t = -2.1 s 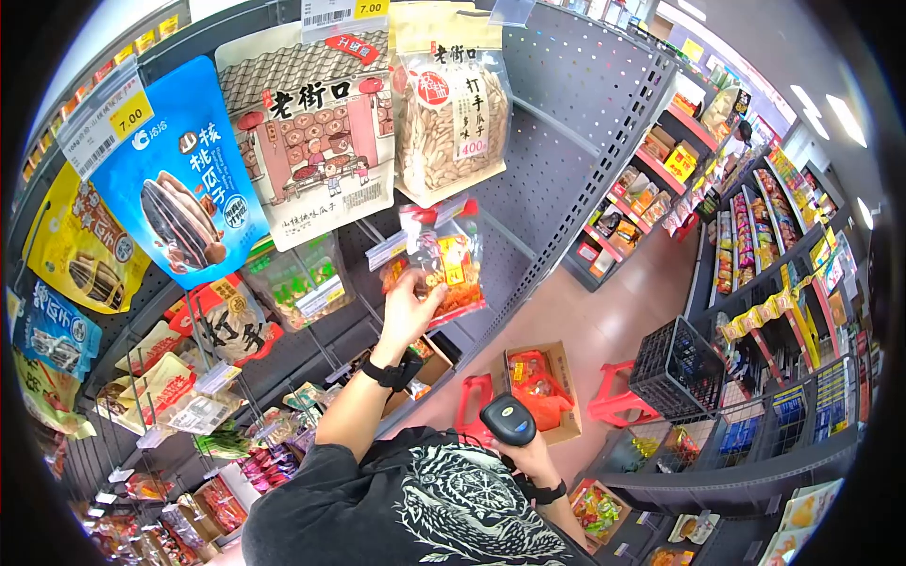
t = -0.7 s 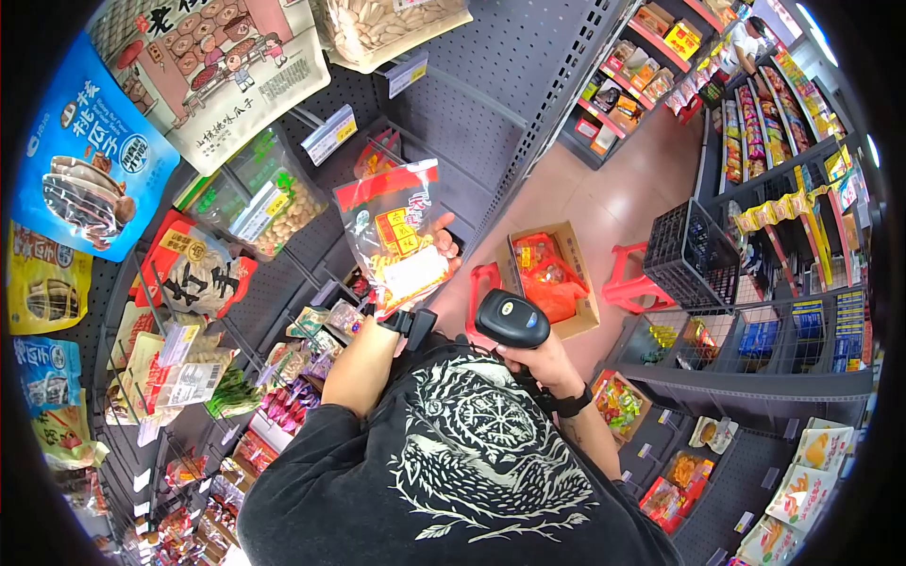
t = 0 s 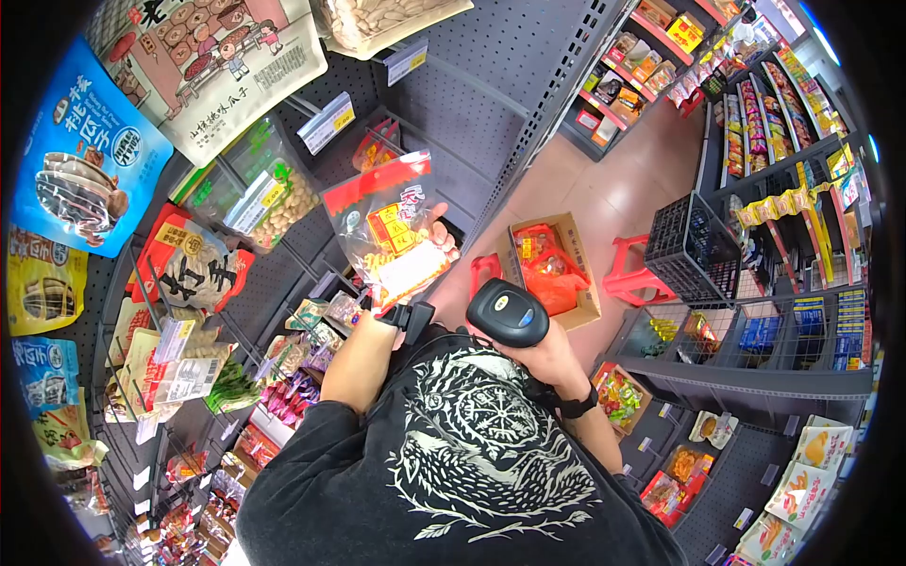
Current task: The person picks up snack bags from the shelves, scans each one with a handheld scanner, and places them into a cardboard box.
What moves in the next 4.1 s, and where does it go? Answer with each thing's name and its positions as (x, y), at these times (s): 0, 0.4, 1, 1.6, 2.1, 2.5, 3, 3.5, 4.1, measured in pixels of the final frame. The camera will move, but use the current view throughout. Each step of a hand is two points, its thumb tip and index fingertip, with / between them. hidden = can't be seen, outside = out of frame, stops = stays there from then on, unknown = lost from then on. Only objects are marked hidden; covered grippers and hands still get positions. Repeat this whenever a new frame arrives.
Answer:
black handheld barcode scanner: (507, 313) (502, 316) (536, 342) (638, 335) (641, 320) (635, 319) (565, 300) (476, 318) (472, 319)
clear red-edged bag of orange snacks: (389, 231) (389, 234) (499, 236) (553, 230) (540, 247) (550, 253) (540, 257) stops
clear green-printed bag of nuts: (255, 195) (255, 195) (255, 195) (255, 195) (255, 195) (255, 195) (255, 195) (255, 195) (272, 204)
left hand: (397, 228)/(444, 206) (398, 232)/(442, 206) (481, 243)/(480, 236) (547, 233)/(545, 226) (534, 255)/(531, 251) (545, 256)/(540, 248) (451, 214)/(451, 207) (266, 225)/(229, 238) (278, 240)/(269, 247)
right hand: (496, 345)/(500, 318) (495, 348)/(497, 322) (533, 369)/(534, 340) (633, 351)/(631, 339) (642, 334)/(637, 323) (631, 336)/(629, 323) (563, 331)/(557, 313) (479, 354)/(472, 328) (468, 353)/(466, 329)

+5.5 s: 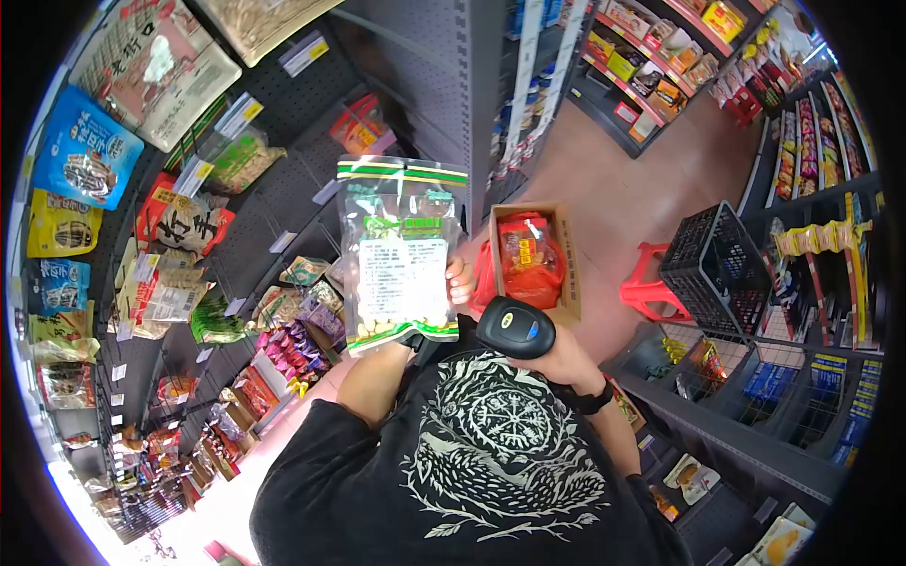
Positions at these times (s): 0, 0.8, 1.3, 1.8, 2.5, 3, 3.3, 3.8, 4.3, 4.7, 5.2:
black handheld barcode scanner: (515, 328) (591, 360) (547, 321) (354, 304) (336, 303) (319, 295) (342, 290) (359, 298) (381, 297) (482, 308) (540, 319)
clear green-printed bag of nuts: (401, 255) (530, 248) stops
clear green-printed bag of nuts: (238, 158) (238, 158) (238, 158) (238, 158) (238, 158) (238, 158) (238, 158) (247, 151) (248, 209) (261, 211) (374, 306)
left hand: (443, 255)/(446, 280) (511, 247)/(503, 255) (446, 349)/(447, 348) (394, 353)/(396, 354) (395, 356)/(398, 357) (341, 346)/(342, 344) (239, 224)/(230, 216) (233, 176)/(228, 177) (229, 234)/(228, 237) (231, 234)/(237, 237) (352, 282)/(368, 286)
right hand: (509, 361)/(513, 333) (581, 389)/(582, 357) (534, 351)/(536, 344) (354, 335)/(355, 323) (333, 334)/(336, 324) (315, 326)/(318, 313) (334, 321)/(336, 305) (348, 331)/(353, 310) (375, 331)/(376, 309) (479, 346)/(473, 313) (533, 357)/(524, 324)

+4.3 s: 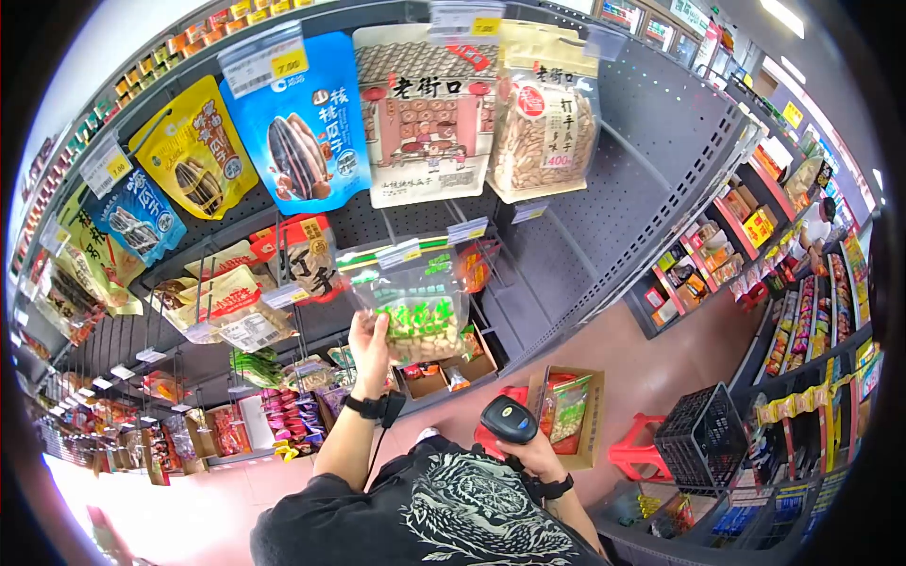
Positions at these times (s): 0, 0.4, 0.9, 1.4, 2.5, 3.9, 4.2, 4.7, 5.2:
black handheld barcode scanner: (508, 419) (570, 441) (604, 454) (588, 468) (596, 468) (478, 433) (466, 432) stops
clear green-printed bag of nuts: (408, 301) (424, 311) (484, 422) (479, 415) (460, 414) (401, 281) (414, 282) stops
left hand: (383, 315)/(380, 316) (396, 319)/(397, 323) (481, 400)/(493, 407) (520, 382)/(524, 405) (440, 422)/(452, 414) (353, 287)/(362, 299) (360, 289)/(370, 305) stops
right hand: (496, 443)/(498, 426) (563, 467)/(561, 444) (594, 479)/(591, 456) (586, 495)/(583, 471) (590, 491)/(585, 478) (465, 458)/(470, 438) (453, 458)/(458, 437) (452, 461)/(460, 434) (458, 464)/(463, 439)

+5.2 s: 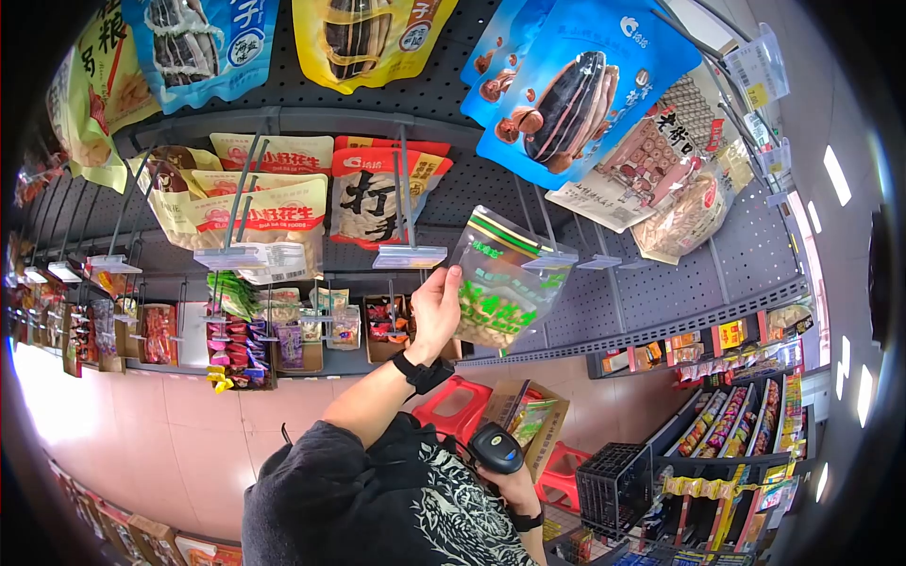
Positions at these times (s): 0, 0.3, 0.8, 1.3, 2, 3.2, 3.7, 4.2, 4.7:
black handheld barcode scanner: (495, 447) (496, 447) (497, 451) (529, 470) (575, 518) (543, 467) (510, 453) (516, 464) (511, 463)
clear green-printed bag of nuts: (531, 419) (531, 419) (531, 419) (531, 419) (531, 421) (466, 455) (399, 415) (486, 312) (499, 287)
clear green-printed bag of nuts: (507, 280) (504, 275) (476, 212) (469, 193) stops
left hand: (454, 269)/(454, 291) (455, 265)/(455, 286) (448, 208)/(451, 219) (518, 377)/(519, 370) (520, 421)/(512, 417) (479, 410)/(476, 411) (432, 369)/(435, 373) (441, 283)/(442, 286) (449, 275)/(450, 274)
right hand: (477, 472)/(485, 448) (477, 471)/(486, 447) (478, 474)/(486, 451) (521, 489)/(523, 474) (568, 526)/(568, 523) (538, 492)/(537, 473) (499, 477)/(498, 463) (499, 484)/(501, 471) (494, 483)/(498, 472)

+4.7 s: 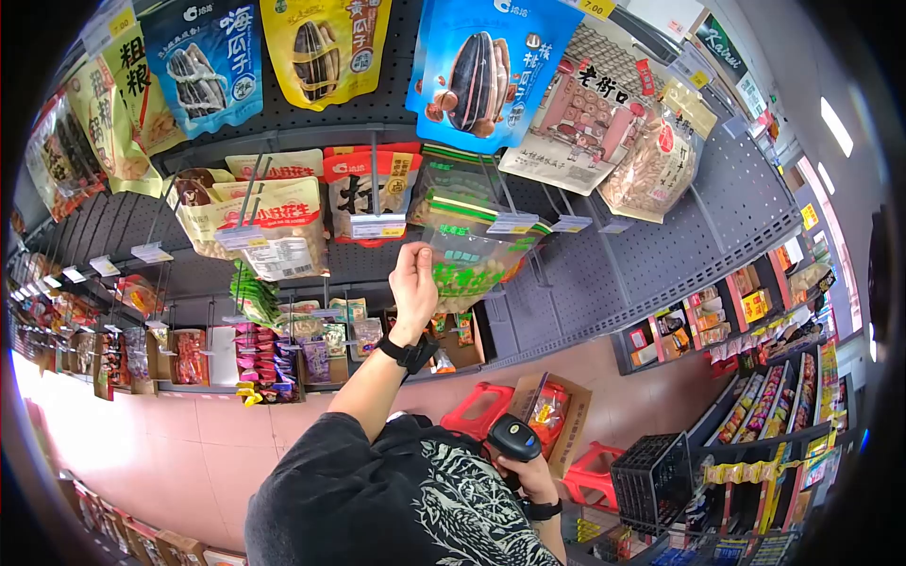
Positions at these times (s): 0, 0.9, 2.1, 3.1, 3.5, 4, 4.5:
black handheld barcode scanner: (514, 439) (514, 435) (502, 426) (508, 429) (503, 428) (494, 442) (485, 443)
clear green-printed bag of nuts: (474, 258) (481, 256) (455, 206) stops
red-topped sunflower seed bag: (371, 195) (371, 195) (372, 191) (381, 264) (395, 322) (399, 331) (381, 335)
left hand: (425, 248)/(427, 250) (433, 248)/(436, 251) (368, 220)/(328, 211) (363, 283)/(355, 283) (396, 317)/(408, 327) (423, 339)/(429, 358) (414, 343)/(415, 352)
right hand: (497, 460)/(501, 448) (497, 456)/(500, 443) (489, 449)/(488, 438) (494, 452)/(495, 436) (490, 451)/(491, 433) (479, 466)/(485, 444) (476, 473)/(478, 445)

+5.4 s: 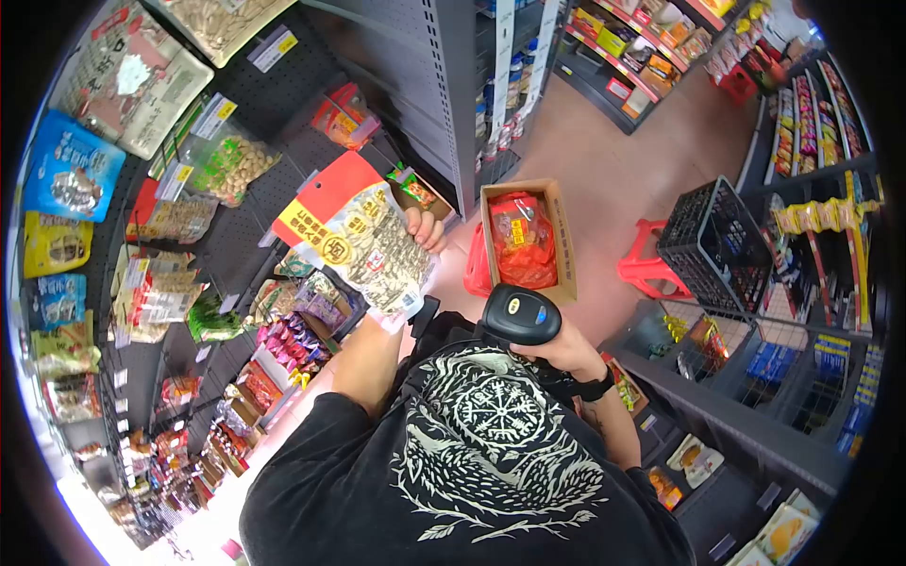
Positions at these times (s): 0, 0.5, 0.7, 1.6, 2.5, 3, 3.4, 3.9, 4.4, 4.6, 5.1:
black handheld barcode scanner: (521, 314) (504, 325) (475, 309) (346, 311) (327, 325) (417, 344) (536, 344) (421, 307) (331, 338) (349, 326) (336, 329)
red-topped sunflower seed bag: (358, 238) (347, 307) (341, 299) (192, 276) (240, 269) (471, 245) (521, 241) stops
red-topped sunflower seed bag: (173, 212) (173, 212) (173, 212) (173, 212) (173, 212) (173, 212) (173, 212) (173, 212) (187, 199) (185, 205) (183, 266)
left hand: (402, 227)/(408, 235) (348, 292)/(366, 292) (322, 316)/(340, 301) (191, 299)/(184, 297) (226, 295)/(218, 286) (449, 250)/(451, 247) (509, 253)/(506, 252) (248, 264)/(247, 257) (203, 218)/(187, 227) (198, 223)/(187, 227) (200, 278)/(192, 283)
right hand: (511, 352)/(506, 325) (512, 360)/(494, 326) (484, 341)/(479, 331) (353, 340)/(349, 327) (328, 358)/(327, 330) (408, 375)/(416, 344) (513, 368)/(522, 351) (422, 340)/(420, 327) (338, 369)/(329, 346) (351, 361)/(350, 338) (339, 362)/(338, 340)

